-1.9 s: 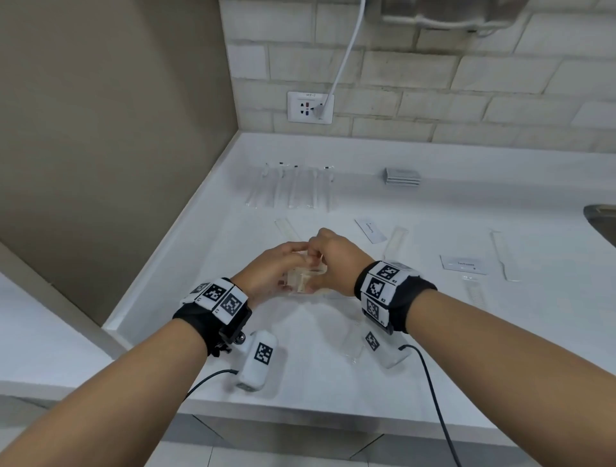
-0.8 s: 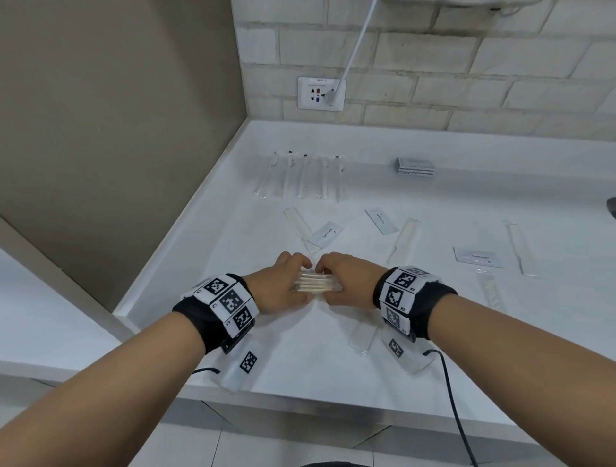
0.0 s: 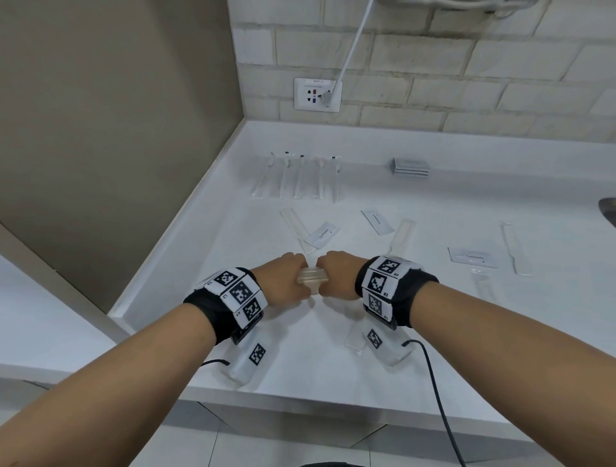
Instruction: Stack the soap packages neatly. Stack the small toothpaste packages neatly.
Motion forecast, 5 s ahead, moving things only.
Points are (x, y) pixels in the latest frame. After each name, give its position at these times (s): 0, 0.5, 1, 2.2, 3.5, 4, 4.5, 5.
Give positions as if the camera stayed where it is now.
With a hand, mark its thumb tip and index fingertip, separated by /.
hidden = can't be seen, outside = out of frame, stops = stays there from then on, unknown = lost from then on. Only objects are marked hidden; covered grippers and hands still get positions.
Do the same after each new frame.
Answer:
stack of wrapped yellow soaps: (312, 277) (381, 173) (432, 175) (421, 184) stops
white toothpaste sachet: (377, 221) (377, 221) (377, 221) (377, 221) (377, 221) (376, 233) (374, 244) (383, 237)
white toothpaste sachet: (472, 257) (472, 257) (472, 257) (472, 257) (472, 257) (463, 257) (430, 265) (427, 230)
left hand: (308, 289)/(304, 275) (371, 181)/(362, 162) (429, 177)/(415, 184) (412, 191)/(411, 182) (394, 208)/(387, 188) (390, 258)/(388, 242) (375, 259)/(359, 240) (365, 238)/(370, 235)
right hand: (322, 287)/(323, 281) (386, 185)/(389, 166) (437, 178)/(439, 178) (431, 193)/(419, 181) (455, 234)/(450, 217) (471, 270)/(471, 256) (440, 273)/(435, 257) (441, 234)/(447, 237)

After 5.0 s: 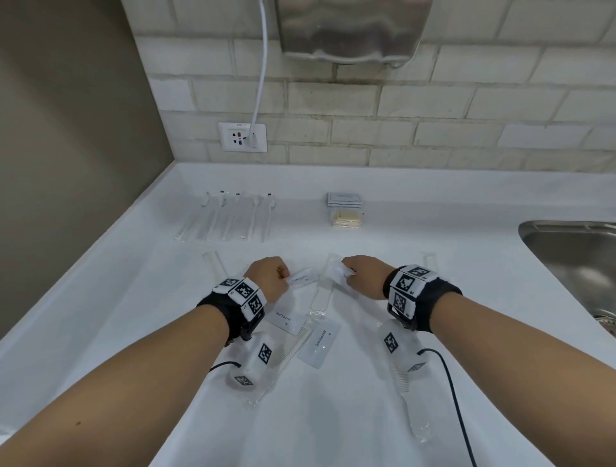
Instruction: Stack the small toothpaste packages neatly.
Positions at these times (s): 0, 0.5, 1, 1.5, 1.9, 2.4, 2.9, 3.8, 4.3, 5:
white toothpaste sachet: (302, 278) (283, 257) (269, 259) (258, 278) (257, 290) (249, 291) (226, 286) (196, 270) (194, 278) (237, 282)
white toothpaste sachet: (338, 271) (307, 247) (277, 254) (260, 269) (259, 282) (250, 282) (226, 277) (195, 262) (194, 269) (232, 276)
white toothpaste sachet: (320, 342) (320, 342) (320, 342) (320, 342) (320, 342) (329, 328) (282, 293) (243, 273) (251, 275) (266, 275)
white toothpaste sachet: (284, 319) (284, 319) (284, 319) (284, 319) (284, 319) (284, 319) (284, 319) (237, 281) (241, 282) hidden
left hand: (283, 280)/(288, 277) (262, 242)/(276, 243) (253, 238)/(266, 241) (243, 267)/(247, 260) (241, 277)/(245, 270) (232, 283)/(236, 274) (207, 280)/(210, 270) (175, 264)/(179, 255) (174, 271)/(178, 263) (226, 286)/(236, 266)
right hand: (352, 273)/(353, 278) (308, 245)/(310, 241) (280, 252)/(284, 246) (300, 276)/(293, 275) (321, 349)/(311, 329) (326, 353)/(326, 318) (278, 308)/(283, 286) (245, 287)/(240, 261) (249, 295)/(254, 266) (272, 278)/(262, 272)

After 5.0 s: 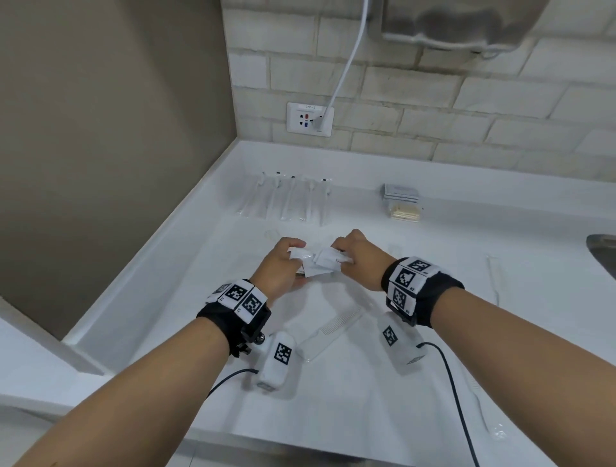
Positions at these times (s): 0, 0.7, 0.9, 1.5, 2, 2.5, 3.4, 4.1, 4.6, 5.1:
white toothpaste sachet: (306, 262) (315, 285) (316, 291) (324, 292) (321, 291) (317, 288) (327, 290) (324, 279) (345, 205) (348, 205)
left hand: (297, 264)/(307, 246) (312, 285)/(314, 273) (309, 293)/(311, 285) (327, 309)/(329, 267) (309, 294)/(305, 292) (313, 293)/(309, 289) (310, 297)/(305, 290) (313, 287)/(314, 278) (336, 210)/(337, 222) (360, 197)/(352, 213)
right hand: (344, 262)/(331, 255) (319, 297)/(321, 277) (328, 305)/(329, 291) (335, 295)/(327, 283) (338, 292)/(325, 282) (334, 301)/(325, 283) (337, 296)/(331, 288) (337, 287)/(333, 281) (344, 220)/(354, 218) (345, 224)/(353, 219)

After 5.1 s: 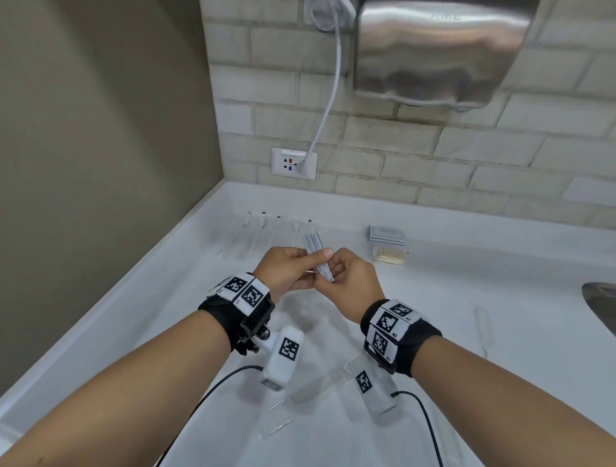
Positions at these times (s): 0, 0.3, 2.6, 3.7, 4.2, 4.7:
white toothpaste sachet: (320, 256) (311, 268) hidden hidden hidden (339, 243)
left hand: (331, 250)/(326, 264) (326, 265)/(322, 274) unknown
right hand: (316, 276)/(325, 271) (303, 298)/(319, 280) unknown

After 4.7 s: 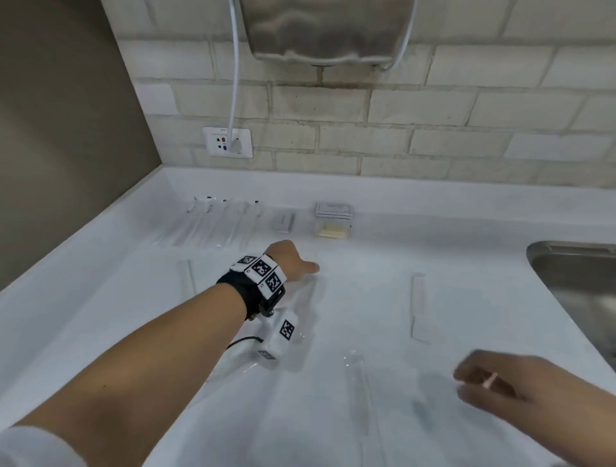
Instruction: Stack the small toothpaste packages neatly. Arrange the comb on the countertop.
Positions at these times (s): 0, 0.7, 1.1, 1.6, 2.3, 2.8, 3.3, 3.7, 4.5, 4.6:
comb in clear wrapper: (308, 303) (308, 320) (265, 295) (234, 342) (172, 277) (185, 293) (297, 252) (377, 238) (388, 227) (388, 227)
comb in clear wrapper: (419, 306) (419, 308) (366, 326) (340, 358) (265, 281) (252, 281) (360, 246) (431, 219) (420, 228) (422, 228)
comb in clear wrapper: (364, 404) (364, 404) (364, 404) (350, 374) (264, 320) (239, 330) (349, 282) (441, 247) (432, 230) (435, 228)
comb in clear wrapper: (231, 374) hidden hidden (256, 356) (226, 321) (206, 298) (307, 261) (387, 243) (398, 239) (399, 239)
comb in clear wrapper: (187, 278) (187, 278) (187, 278) (187, 278) (195, 276) (216, 301) (316, 263) (386, 249) (389, 241) (390, 241)

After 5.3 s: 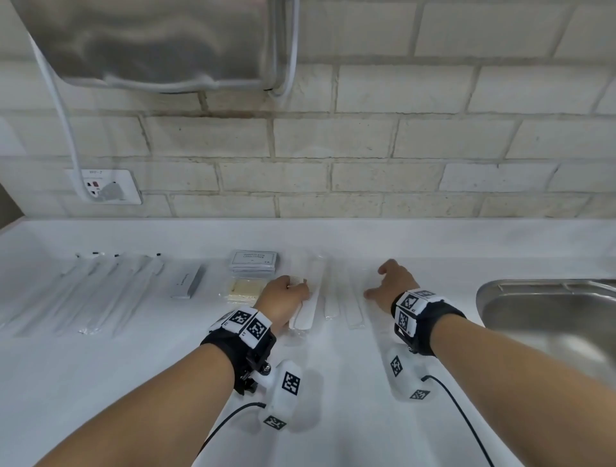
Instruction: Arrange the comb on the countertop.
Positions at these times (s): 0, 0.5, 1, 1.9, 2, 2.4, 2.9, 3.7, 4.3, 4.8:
comb in clear wrapper: (351, 299) (351, 299) (351, 299) (351, 299) (351, 299) (351, 299) (351, 299) (351, 299) (351, 299) (367, 301)
comb in clear wrapper: (331, 294) (318, 290) (340, 297) (327, 280) (327, 280) (331, 278) (331, 278) (331, 278) (331, 278) (337, 280)
comb in clear wrapper: (311, 294) (311, 290) (310, 291) (309, 293) (310, 293) (312, 289) (312, 288) (312, 287) (313, 279) (313, 279)
left hand: (307, 292)/(305, 293) (294, 273)/(299, 284) (297, 283)/(291, 279) (301, 307)/(300, 293) (301, 305)/(300, 289) (296, 308)/(290, 308) (296, 307)/(289, 307) (297, 307)/(290, 310) (351, 314)/(353, 301) (341, 317)/(344, 313)
right hand: (365, 290)/(379, 274) (316, 295)/(325, 277) (335, 295)/(340, 278) (320, 318)/(312, 294) (318, 316)/(311, 292) (320, 318)/(316, 302) (318, 320)/(316, 300) (320, 321)/(316, 299) (386, 324)/(365, 303) (370, 320)/(355, 299)

